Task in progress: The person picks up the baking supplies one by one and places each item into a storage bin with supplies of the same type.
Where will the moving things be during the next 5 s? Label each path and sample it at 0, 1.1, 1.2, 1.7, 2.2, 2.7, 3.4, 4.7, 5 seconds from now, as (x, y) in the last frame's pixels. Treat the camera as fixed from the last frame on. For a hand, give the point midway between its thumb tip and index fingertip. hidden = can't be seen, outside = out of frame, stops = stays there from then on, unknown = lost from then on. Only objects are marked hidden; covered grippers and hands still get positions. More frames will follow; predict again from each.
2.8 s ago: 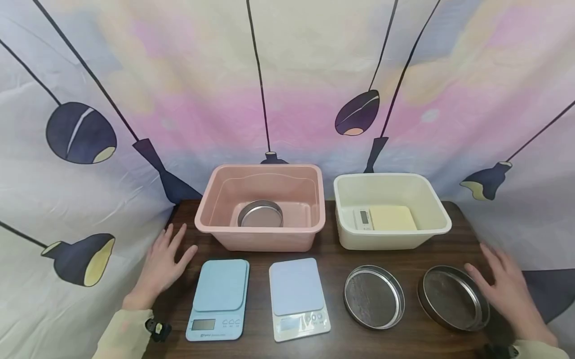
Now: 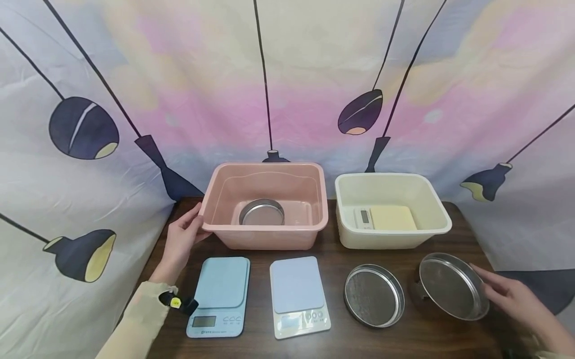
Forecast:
round metal sieve: (454, 286) (433, 272) (431, 271) (420, 256) (405, 241) (387, 230) (362, 213) (308, 188) (297, 184)
right hand: (465, 277) (448, 259) (446, 255) (438, 241) (424, 226) (404, 214) (378, 196) (322, 171) (312, 168)

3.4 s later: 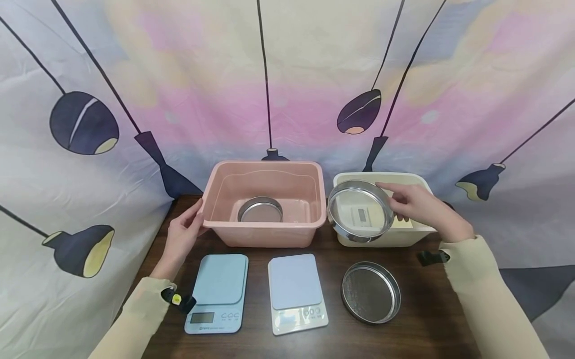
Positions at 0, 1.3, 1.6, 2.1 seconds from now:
round metal sieve: (360, 210) (307, 186) (297, 182) (283, 177)
right hand: (376, 194) (321, 170) (311, 166) (297, 163)

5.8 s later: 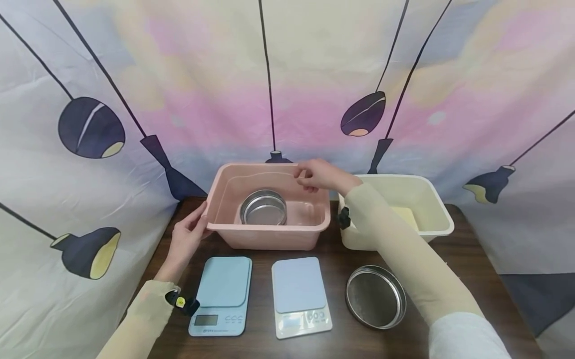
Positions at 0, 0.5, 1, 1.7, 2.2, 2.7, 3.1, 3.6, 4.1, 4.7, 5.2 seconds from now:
right hand: (289, 181) (301, 187) (321, 201) (355, 224) (374, 245) (385, 262) (389, 271) (388, 280) stops

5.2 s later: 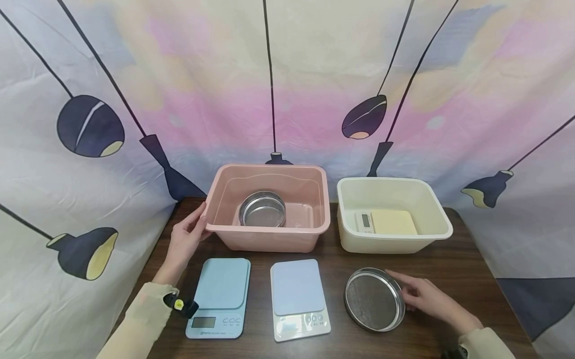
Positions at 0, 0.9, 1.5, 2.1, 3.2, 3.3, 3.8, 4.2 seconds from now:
round metal sieve: (375, 299) (370, 292) (366, 284) (359, 259) (333, 208) (330, 205) (309, 192) hidden
right hand: (385, 285) (380, 274) (377, 262) (370, 237) (346, 186) (343, 182) (321, 170) unknown

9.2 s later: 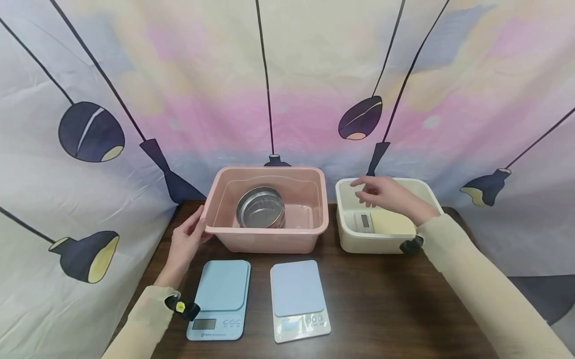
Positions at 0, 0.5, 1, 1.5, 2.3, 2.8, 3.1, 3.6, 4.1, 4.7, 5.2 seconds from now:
left hand: (196, 211) (196, 211) (196, 211) (196, 212) (189, 227) (227, 259) (254, 276) (271, 296) (272, 303) (271, 302) (278, 296)
right hand: (347, 192) (383, 201) (423, 209) (437, 215) stops

